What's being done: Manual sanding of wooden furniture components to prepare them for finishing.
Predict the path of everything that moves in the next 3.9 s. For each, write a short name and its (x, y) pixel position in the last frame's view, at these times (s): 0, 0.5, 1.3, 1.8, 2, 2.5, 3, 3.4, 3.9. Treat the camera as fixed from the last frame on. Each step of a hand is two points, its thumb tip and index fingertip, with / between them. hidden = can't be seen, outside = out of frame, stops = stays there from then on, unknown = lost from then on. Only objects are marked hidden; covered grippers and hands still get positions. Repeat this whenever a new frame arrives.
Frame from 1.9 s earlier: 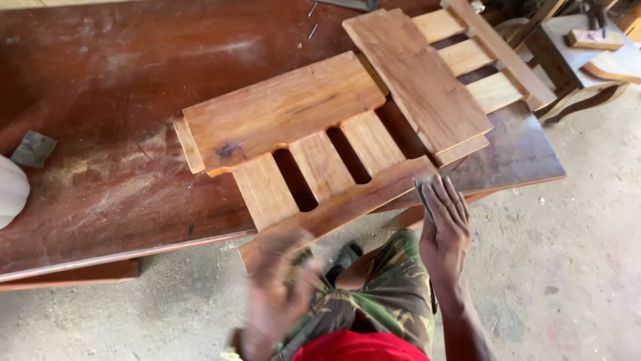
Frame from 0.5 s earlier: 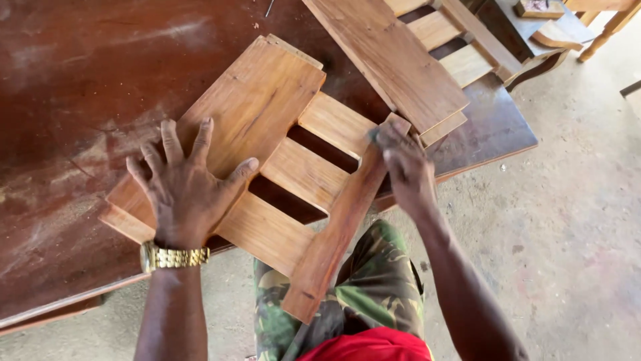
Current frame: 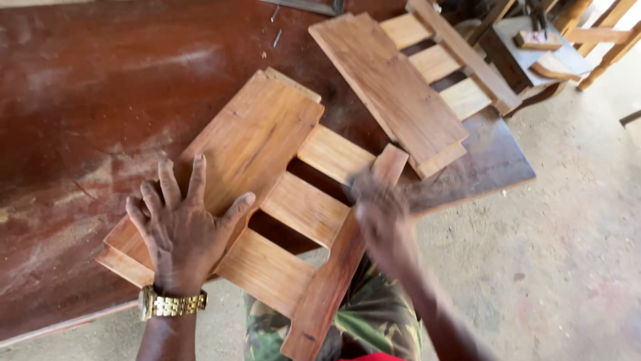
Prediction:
slatted wooden panel with dark knot: (268, 199) (265, 200) (262, 204) (260, 202) (263, 206) (271, 202) (268, 205) (268, 210) (254, 239)
small dark sandpaper piece: (355, 185) (375, 163) (331, 241) (328, 254) (291, 333) (379, 164) (344, 216) (287, 340) (334, 281)
left hand: (251, 198)/(198, 156) (247, 193)/(194, 153) (243, 195)/(190, 154) (244, 193)/(191, 154) (245, 198)/(193, 157) (246, 195)/(197, 157) (244, 193)/(195, 156) (242, 195)/(195, 159) (263, 282)/(263, 248)
right hand: (369, 195)/(362, 191) (383, 191)/(368, 182) (348, 268)/(335, 251) (326, 307)/(314, 289) (319, 326)/(304, 318) (392, 177)/(381, 183) (364, 228)/(353, 210) (338, 269)/(336, 231) (368, 261)/(356, 266)

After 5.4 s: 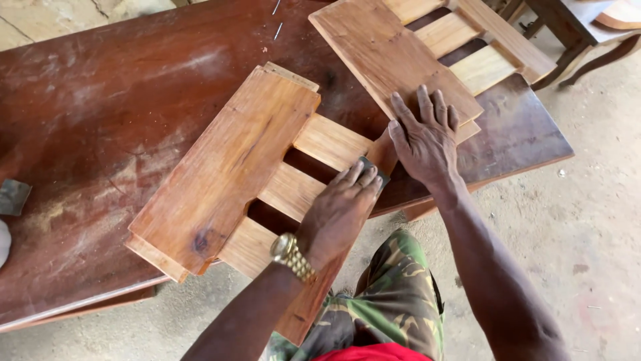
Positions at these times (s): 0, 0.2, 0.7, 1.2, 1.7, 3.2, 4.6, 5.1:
small dark sandpaper piece: (375, 172) (345, 220) (370, 183) (379, 172) (303, 252) (285, 192) (307, 196) (304, 209)
left hand: (370, 201)/(377, 183) (334, 256)/(350, 230) (362, 200)/(375, 185) (373, 198)/(384, 181) (277, 272)/(299, 258) (298, 226)/(291, 199) (290, 230)/(314, 209) (286, 242)/(315, 224)
right hand: (392, 121)/(399, 92) (404, 131)/(394, 106) (408, 131)/(401, 109) (430, 116)/(413, 106) (414, 129)/(407, 109) (351, 148)/(370, 124) (355, 140)/(373, 118) (357, 139)/(374, 116)

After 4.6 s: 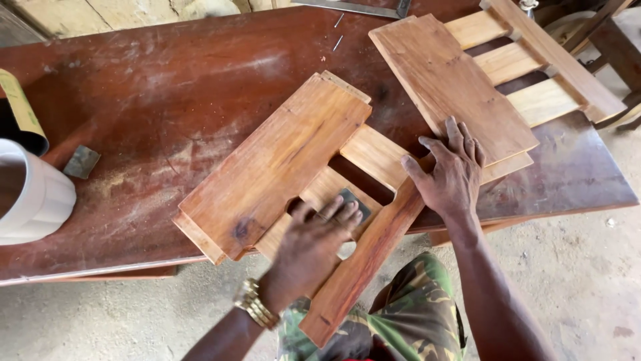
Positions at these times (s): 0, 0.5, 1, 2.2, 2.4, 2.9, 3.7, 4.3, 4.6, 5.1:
small dark sandpaper piece: (353, 205) (350, 216) (354, 219) (384, 136) (385, 132) (383, 138) (382, 154) (381, 169) (380, 170) (398, 151)
left hand: (331, 234)/(359, 218) (327, 245)/(359, 233) (350, 249)/(360, 229) (382, 144)/(387, 135) (380, 145)/(386, 143) (369, 155)/(388, 153) (372, 172)/(390, 157) (369, 191)/(397, 173) (378, 193)/(395, 179) (377, 179)/(408, 168)
right hand: (405, 157)/(425, 138) (407, 157)/(426, 137) (387, 184)/(400, 151) (420, 196)/(426, 181) (422, 195)/(427, 182) (421, 195)/(425, 183) (420, 199)/(424, 185) (420, 198)/(423, 184) (420, 198)/(422, 185) (422, 196)/(425, 181)

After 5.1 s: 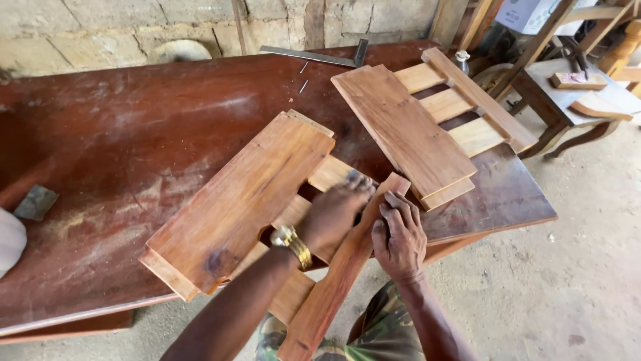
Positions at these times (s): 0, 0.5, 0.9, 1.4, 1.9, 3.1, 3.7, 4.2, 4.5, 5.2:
slatted wooden panel with dark knot: (282, 219) (283, 217) (280, 219) (279, 225) (280, 225) (273, 200) (282, 205) (286, 213) (280, 211) (301, 209)
small dark sandpaper piece: (360, 179) (355, 183) (265, 238) (268, 273) (271, 261) (129, 273) (200, 255) (210, 192) (221, 176) (280, 275)
left hand: (343, 206)/(370, 195) (349, 198)/(366, 190) (242, 258)/(265, 237) (250, 301)/(273, 281) (269, 300)/(281, 274) (126, 299)/(116, 273) (207, 279)/(213, 263) (213, 211)/(214, 189) (219, 188)/(229, 175) (210, 163)/(201, 151)
right hand: (382, 220)/(384, 205) (380, 218)/(382, 206) (371, 220)/(372, 204) (352, 216)/(359, 197) (353, 213)/(359, 195) (330, 190)/(333, 168) (314, 292)/(289, 263) (313, 288)/(310, 230) (317, 266)/(315, 212) (289, 306)/(277, 282)

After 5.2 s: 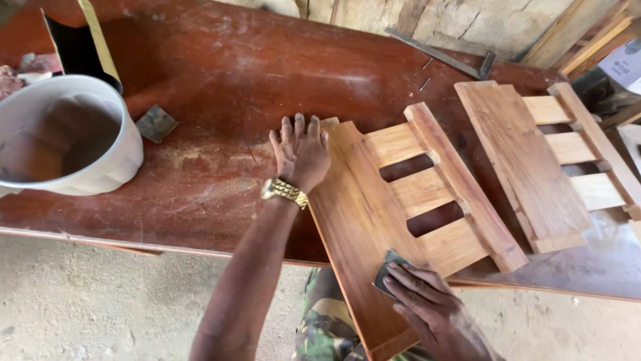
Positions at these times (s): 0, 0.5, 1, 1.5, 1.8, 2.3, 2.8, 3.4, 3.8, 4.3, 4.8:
slatted wooden panel with dark knot: (396, 206) (403, 201) (402, 198) (398, 199) (397, 201) (393, 197) (396, 198) (386, 199) (403, 203) (391, 192) (387, 173)
small dark sandpaper piece: (392, 272) (335, 122) (361, 178) (405, 265) (373, 210) (391, 244) (363, 178) (372, 209) (395, 238) (316, 151) (320, 157)
left hand: (326, 134)/(313, 117) (317, 141)/(315, 120) (313, 135)/(312, 119) (311, 132)/(312, 118) (312, 133)/(311, 121) (303, 129)/(306, 122) (307, 130)/(308, 122) (346, 121)/(344, 104) (380, 235)/(394, 206) (299, 168)/(301, 150) (270, 124)/(275, 114)
right hand: (397, 306)/(388, 279) (344, 135)/(337, 125) (373, 193)/(362, 181) (423, 279)/(409, 263) (387, 227)/(379, 227) (409, 274)/(397, 249) (367, 205)/(358, 181) (384, 225)/(374, 209) (418, 225)/(412, 218) (458, 208)/(471, 170) (444, 201)/(458, 165)

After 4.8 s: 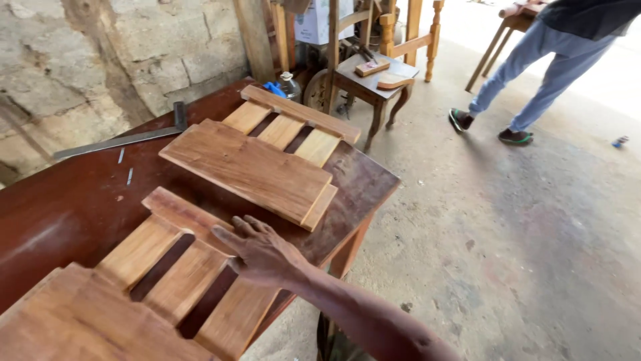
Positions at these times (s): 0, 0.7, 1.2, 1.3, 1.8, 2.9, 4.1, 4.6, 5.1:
slatted wooden panel with dark knot: (150, 296) (190, 308) (184, 291) (180, 293) (181, 301) (176, 300) (178, 300) (176, 298) (180, 305)
small dark sandpaper piece: (74, 343) outside outside outside outside outside (30, 285) outside (162, 301)
left hand: (22, 338)/(21, 321) outside outside outside outside outside (49, 299)/(42, 278) outside (182, 326)/(170, 295)
right hand: (229, 260)/(213, 225) (245, 264)/(227, 228) (245, 260)/(233, 221) stops

